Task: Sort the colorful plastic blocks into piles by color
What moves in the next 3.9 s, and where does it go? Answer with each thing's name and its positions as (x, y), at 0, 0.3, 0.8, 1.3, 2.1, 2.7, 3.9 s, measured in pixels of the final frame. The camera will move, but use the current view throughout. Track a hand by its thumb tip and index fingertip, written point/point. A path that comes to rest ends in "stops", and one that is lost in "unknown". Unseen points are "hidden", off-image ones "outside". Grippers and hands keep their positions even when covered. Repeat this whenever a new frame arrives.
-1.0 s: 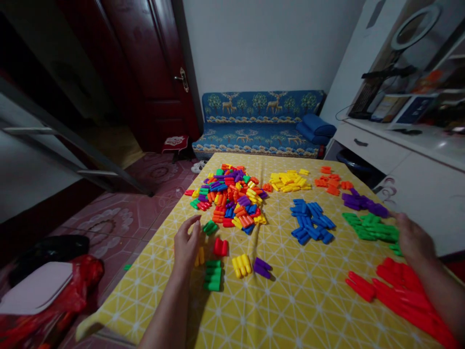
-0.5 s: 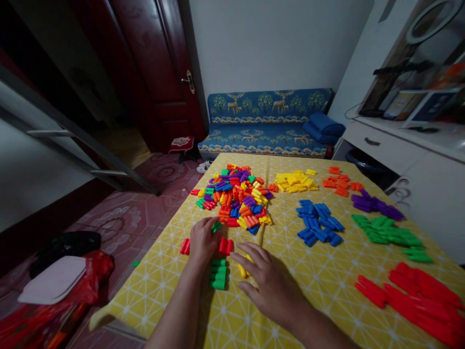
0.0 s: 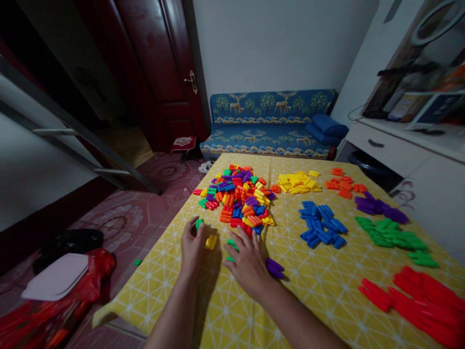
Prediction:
small green plastic block: (198, 224) (227, 217) (236, 223) (234, 227) (244, 225) (248, 222) (299, 223)
red plastic block: (239, 238) (245, 232) (248, 234) (256, 225) hidden hidden hidden
left hand: (204, 223)/(200, 217) (229, 220)/(227, 210) (237, 225)/(241, 219) (242, 216)/(241, 223) (241, 219)/(247, 217) (250, 226)/(246, 215) (246, 224)/(252, 219)
right hand: (224, 259)/(222, 246) (252, 238)/(241, 227) (251, 237)/(242, 228) (257, 229)/(260, 218) (392, 270)/(386, 265) (288, 248)/(279, 240) (299, 213)/(297, 209)

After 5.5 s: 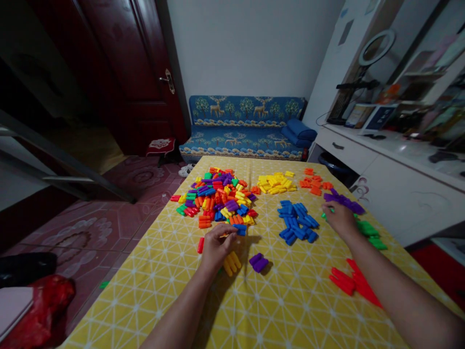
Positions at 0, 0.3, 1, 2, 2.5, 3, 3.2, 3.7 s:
blue plastic block: (240, 231) (243, 231) (253, 247) hidden hidden hidden hidden hidden
purple plastic block: (232, 206) (232, 206) (232, 206) (232, 206) (232, 206) (233, 203) (237, 215) (253, 261)
left hand: (237, 233)/(238, 232) (239, 234)/(240, 234) (248, 245)/(248, 244) (230, 206)/(236, 197) (217, 213)/(218, 207) (213, 227)/(221, 216) (215, 227)/(224, 215) (219, 215)/(221, 212)

